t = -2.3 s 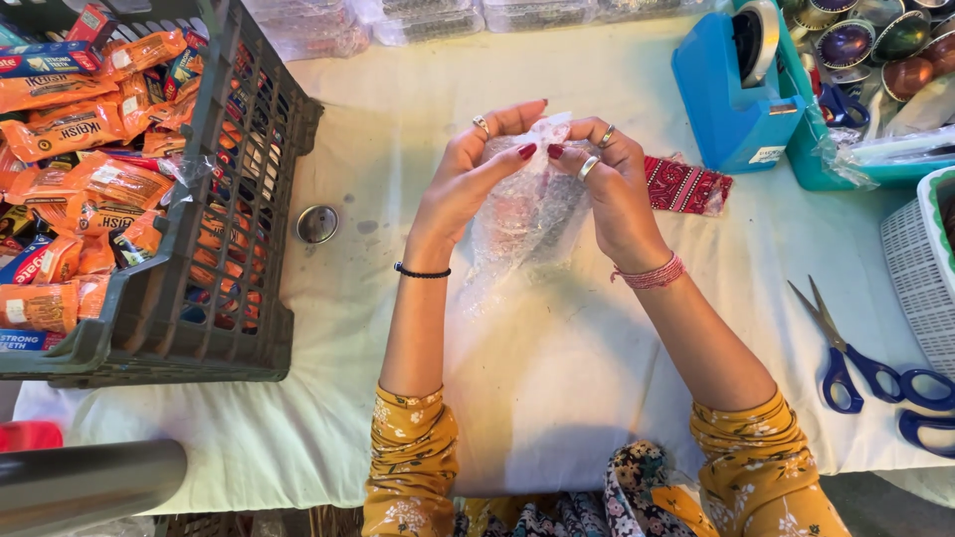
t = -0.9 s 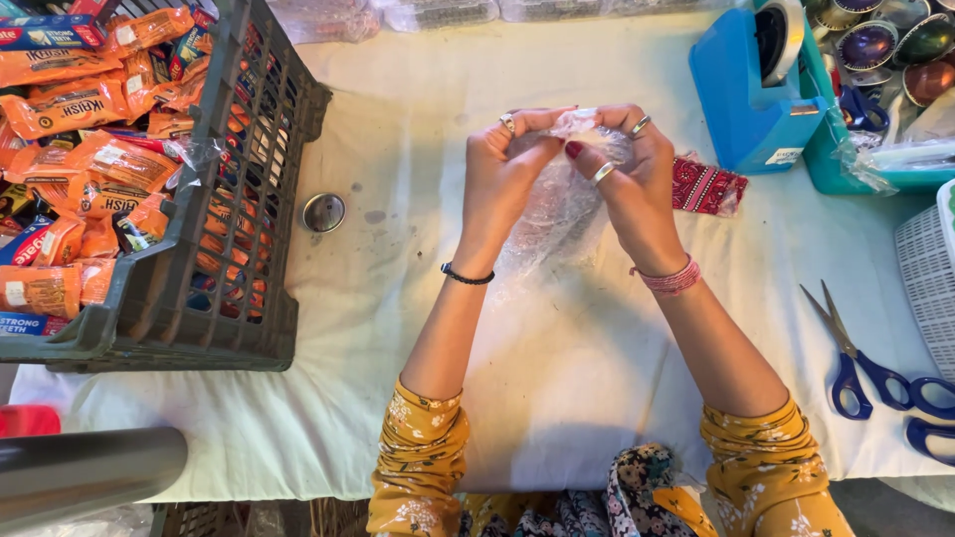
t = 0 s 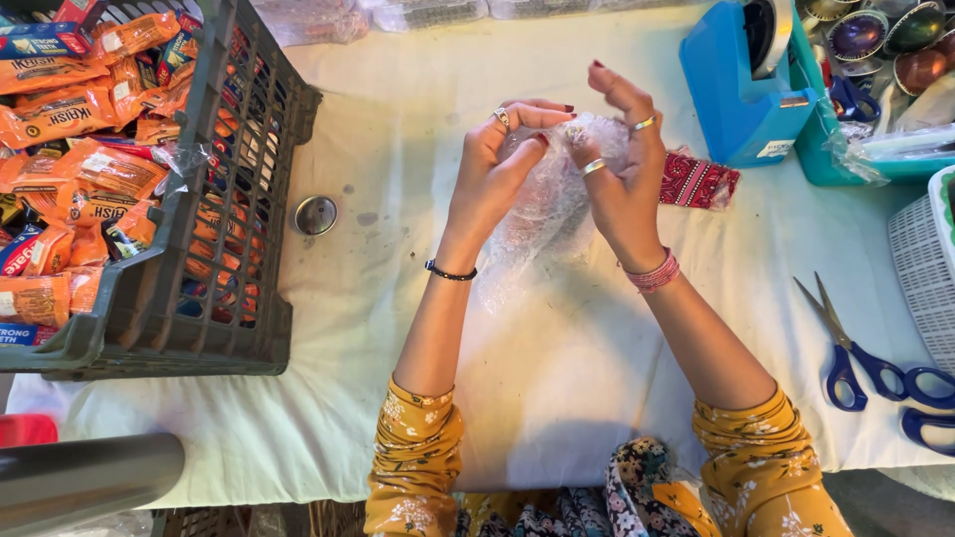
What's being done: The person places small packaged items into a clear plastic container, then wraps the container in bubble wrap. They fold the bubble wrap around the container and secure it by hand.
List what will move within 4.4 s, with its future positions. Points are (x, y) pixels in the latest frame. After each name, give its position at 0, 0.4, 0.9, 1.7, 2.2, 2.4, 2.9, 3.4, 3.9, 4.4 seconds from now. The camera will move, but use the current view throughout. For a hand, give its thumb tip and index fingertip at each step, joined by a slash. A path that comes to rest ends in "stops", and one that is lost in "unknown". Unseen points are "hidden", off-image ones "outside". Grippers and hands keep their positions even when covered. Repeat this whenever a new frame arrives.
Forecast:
bubble-wrapped clear plastic container: (543, 194) (542, 190) (536, 187) (540, 180) (543, 178) (516, 123) (556, 100) (586, 131) (555, 184) (550, 178)
left hand: (540, 145)/(564, 127) (546, 172)/(561, 119) (537, 165)/(550, 122) (541, 147)/(542, 115) (545, 159)/(534, 115) (503, 118)/(468, 83) (488, 124)/(496, 110) (561, 162)/(506, 144) (500, 141)/(522, 145) (524, 154)/(520, 139)
right hand: (577, 136)/(593, 83) (569, 148)/(566, 127) (572, 155)/(552, 156) (547, 184)/(550, 157) (569, 153)/(592, 94) (573, 147)/(588, 96) (650, 130)/(591, 104) (592, 150)/(596, 136) (573, 175)/(591, 133) (555, 192)/(579, 128)

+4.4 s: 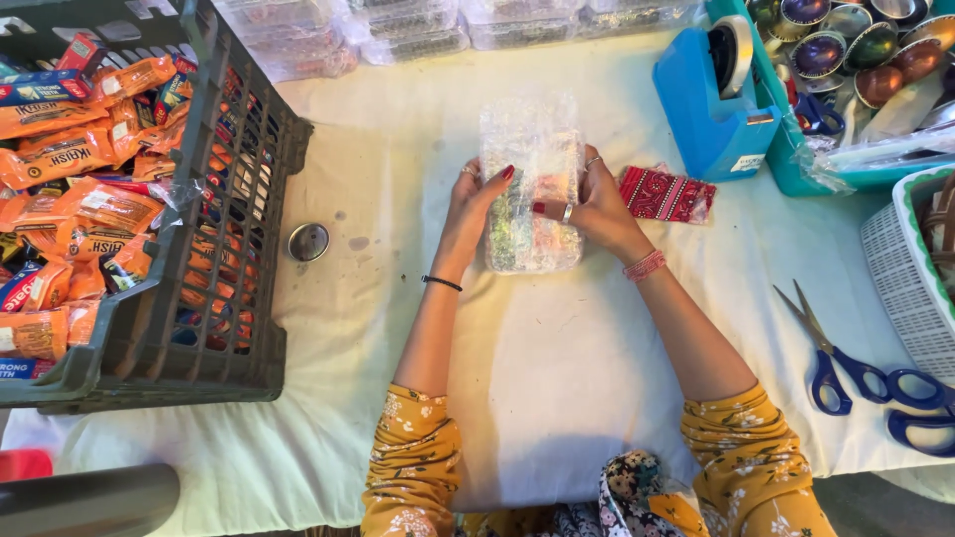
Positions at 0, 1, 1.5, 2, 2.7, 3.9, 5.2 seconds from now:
bubble-wrapped clear plastic container: (533, 194) (514, 172) (542, 184) (567, 185) (567, 183) (557, 188) (547, 208)
left hand: (506, 172)/(503, 158) (518, 159)/(489, 128) (541, 166)/(522, 130) (541, 177)/(544, 138) (537, 171)/(539, 133) (546, 163)/(536, 140) (528, 165)/(534, 152)
right hand: (537, 207)/(558, 146) (511, 232)/(581, 128) (563, 168)/(601, 111) (584, 145)/(607, 103) (561, 171)/(579, 146) (599, 169)/(596, 154) (579, 178)/(567, 164)

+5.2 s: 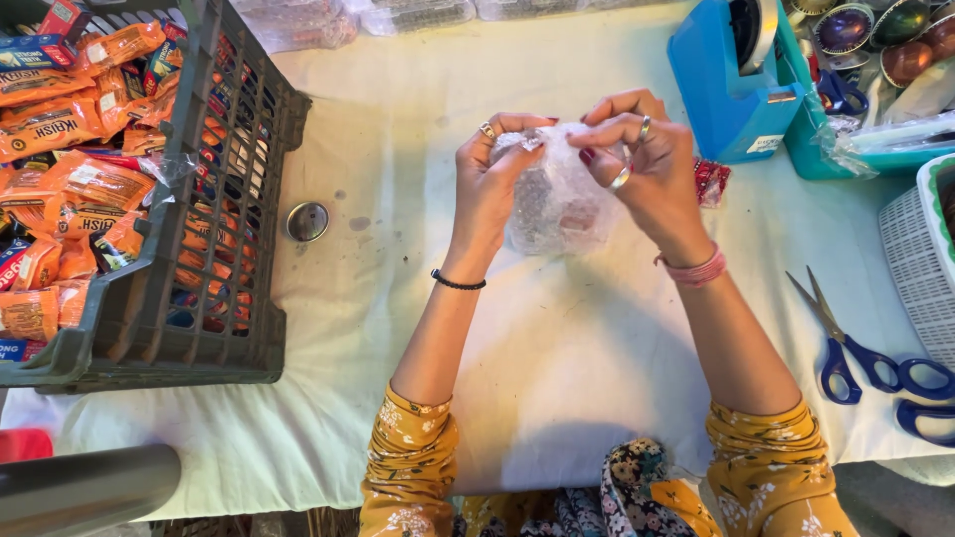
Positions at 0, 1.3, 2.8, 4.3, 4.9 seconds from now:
left hand: (538, 143)/(545, 130) (567, 145)/(569, 140) (558, 148)/(556, 143) (525, 138)/(548, 139) (556, 157)/(548, 146)
right hand: (593, 157)/(580, 142) (609, 116)/(599, 116) (625, 138)/(621, 129) (604, 129)/(590, 123) (600, 135)/(584, 127)

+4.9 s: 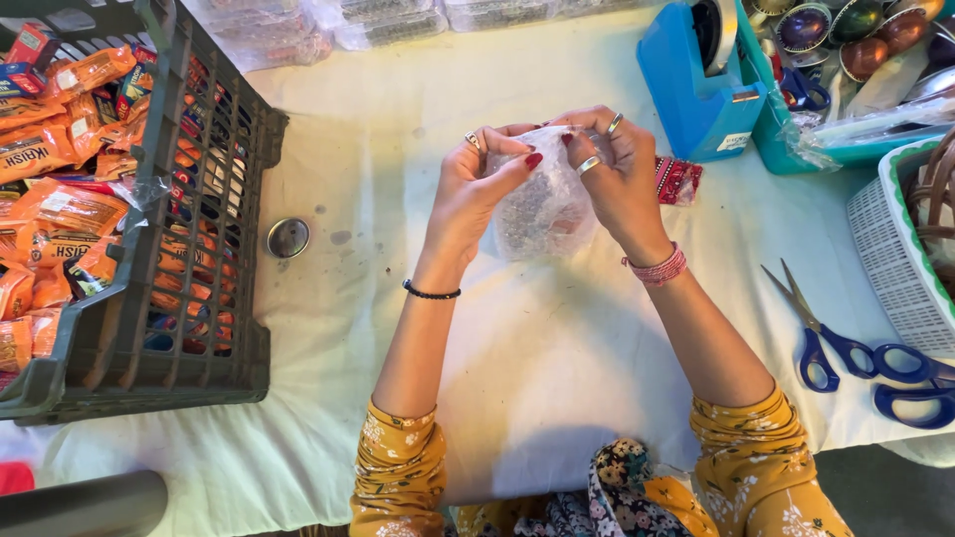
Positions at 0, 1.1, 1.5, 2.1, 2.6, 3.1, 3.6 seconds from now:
left hand: (530, 161)/(522, 151) (515, 159)/(531, 138) (518, 165)/(529, 131) (530, 172)/(546, 129) (545, 183)/(562, 151) (555, 186)/(572, 156) (556, 189)/(574, 155)
right hand: (572, 138)/(556, 131) (538, 190)/(543, 152) (542, 172)/(544, 139) (546, 171)/(575, 126) (750, 82)/(755, 83) (737, 89)/(742, 85) (740, 81)/(740, 77)

